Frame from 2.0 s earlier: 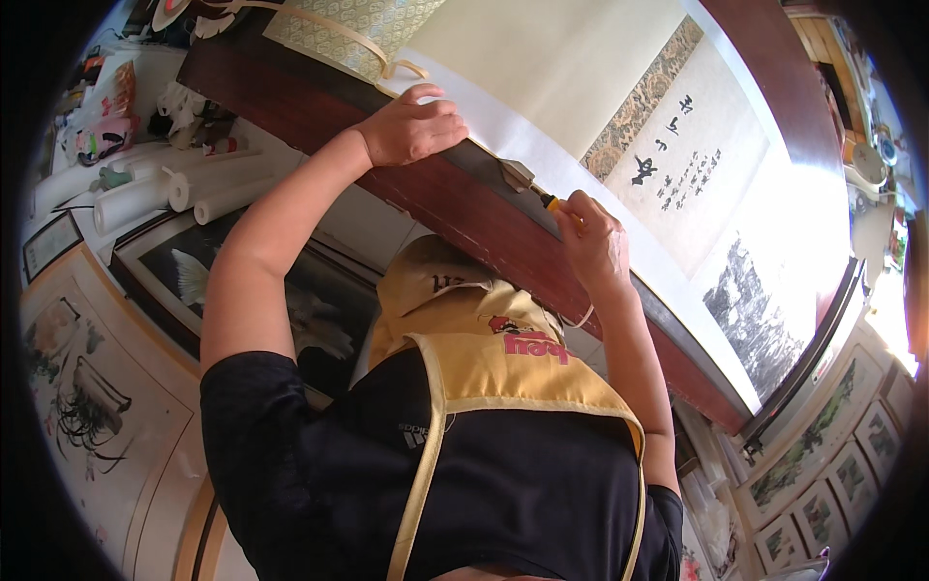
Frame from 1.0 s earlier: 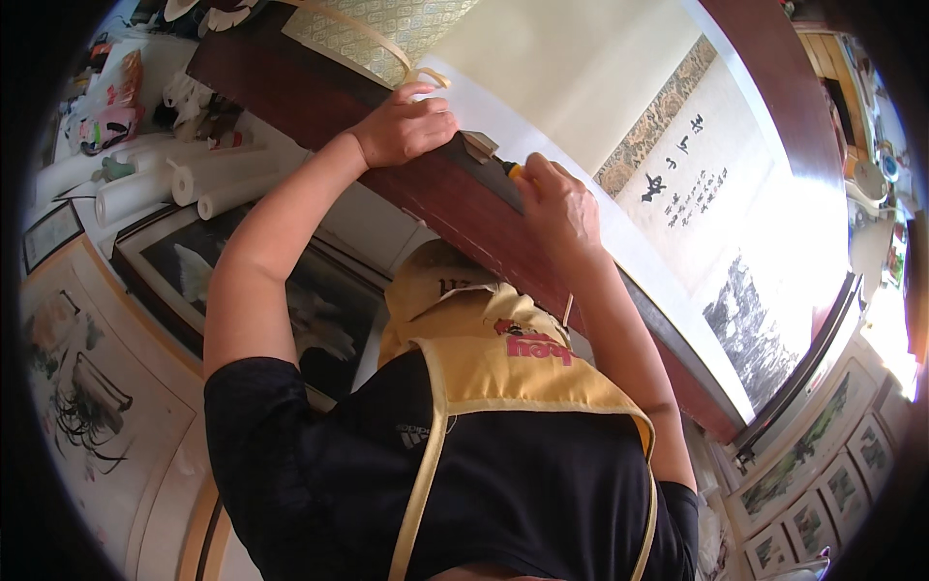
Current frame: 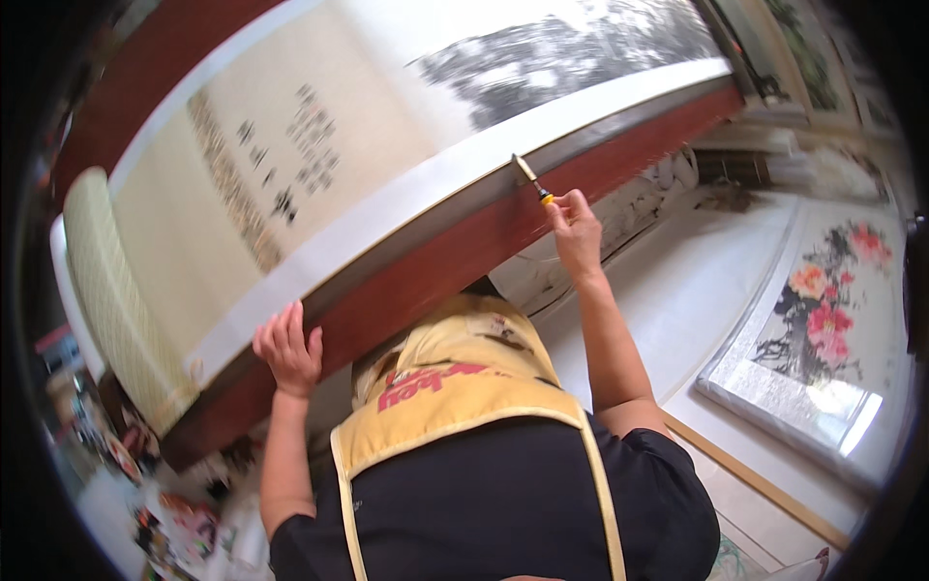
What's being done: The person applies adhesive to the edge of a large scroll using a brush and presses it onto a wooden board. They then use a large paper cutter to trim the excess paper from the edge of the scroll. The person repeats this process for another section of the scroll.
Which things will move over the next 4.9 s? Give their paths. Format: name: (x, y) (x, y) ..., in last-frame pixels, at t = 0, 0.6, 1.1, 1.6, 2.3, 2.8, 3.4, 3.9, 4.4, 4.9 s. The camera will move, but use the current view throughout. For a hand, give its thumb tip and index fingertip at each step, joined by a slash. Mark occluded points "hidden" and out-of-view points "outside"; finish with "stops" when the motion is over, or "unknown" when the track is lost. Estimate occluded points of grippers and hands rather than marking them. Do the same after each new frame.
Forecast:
small tacking iron with yellow handle: (537, 187) (730, 187) (745, 143) hidden hidden hidden hidden hidden hidden hidden
long ink landscape scroll: (377, 123) (377, 123) (377, 123) (377, 123) (377, 123) (377, 123) (377, 123) (377, 123) (377, 123) (682, 37)
gray press lid with black handle bar: (755, 44) (755, 44) (755, 44) (755, 44) (755, 44) (768, 31) (743, 27) (707, 4) (732, 30) (760, 48)
left hand: (316, 330)/(295, 305) (573, 159)/(565, 116) (536, 173)/(538, 133) (639, 130)/(612, 109) (703, 125)/(689, 123) (710, 111)/(705, 108) (720, 89)/(718, 87) (727, 96)/(721, 86) (676, 84)/(671, 61) (660, 67)/(643, 34)
right hand: (549, 203)/(557, 208) (728, 198)/(727, 199) (743, 149)/(742, 150) (704, 115)/(701, 113) (735, 122)/(729, 124) (747, 68)/(749, 73) (807, 64)/(815, 67) (774, 66)/(778, 70) (785, 102)/(786, 102) (734, 71)/(732, 71)

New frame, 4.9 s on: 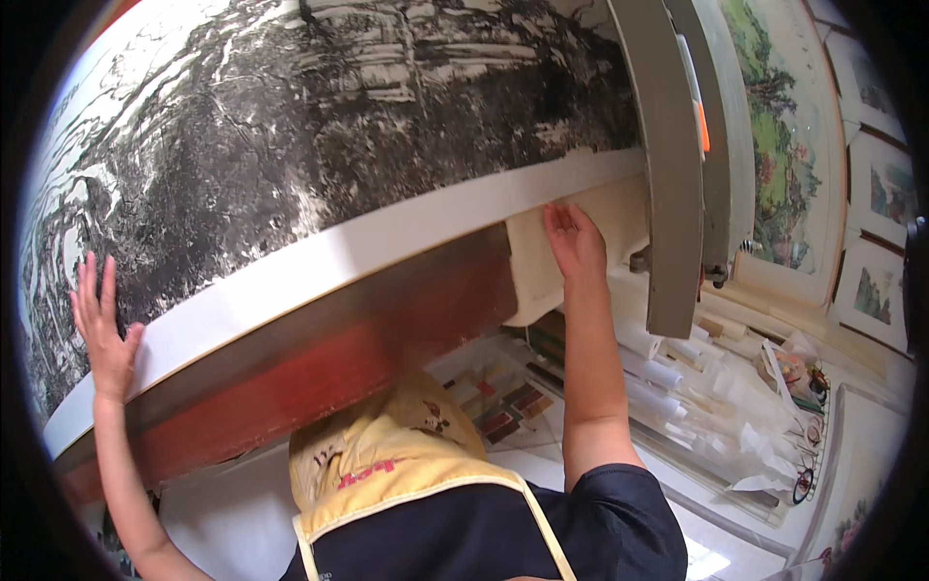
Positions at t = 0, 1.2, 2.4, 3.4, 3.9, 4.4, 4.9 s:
long ink landscape scroll: (319, 153) (219, 200) (99, 250) (46, 232) stops
gray press lid with black handle bar: (690, 145) (690, 145) (389, 15) hidden outside stops
left hand: (145, 325)/(105, 258) (153, 266)/(140, 203) (150, 265)/(131, 195) (145, 482)/(119, 467) unknown
right hand: (570, 205)/(567, 204) (648, 426)/(650, 419) (834, 188)/(871, 175) (142, 347)/(123, 299) unknown

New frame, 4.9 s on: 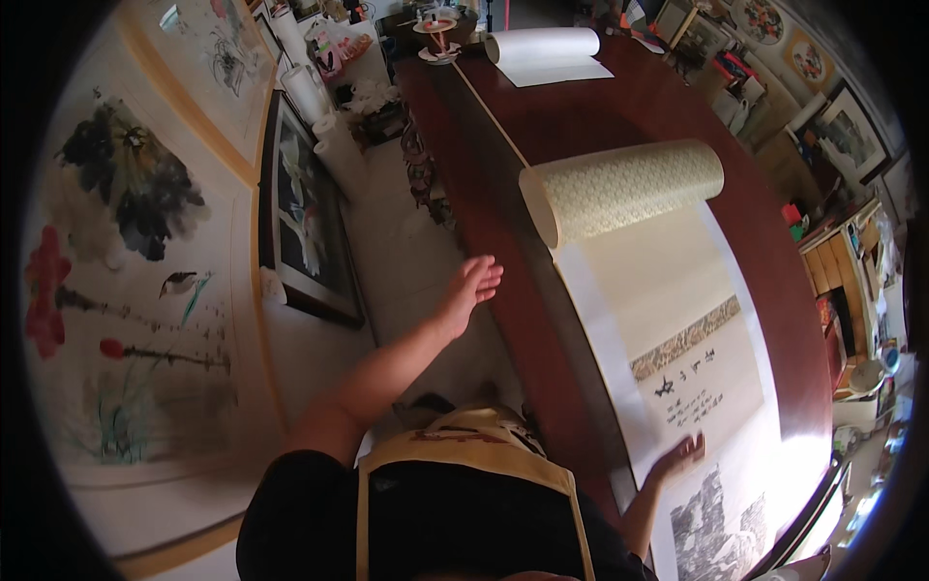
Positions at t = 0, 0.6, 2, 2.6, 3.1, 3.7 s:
long ink landscape scroll: (694, 378) (693, 361) (618, 239) stops
thin gold edging ribbon: (491, 116) (491, 107) (511, 104) (473, 117) (540, 221) hidden
left hand: (483, 258)/(492, 259) (494, 112)/(516, 122) (507, 83)/(524, 91) (468, 108)/(469, 115) (551, 376)/(579, 361) (563, 534)/(580, 538)
right hand: (690, 437)/(701, 433) (634, 213)/(648, 233) (490, 215)/(530, 200) (488, 255)/(496, 251) (533, 454)/(548, 447) outside

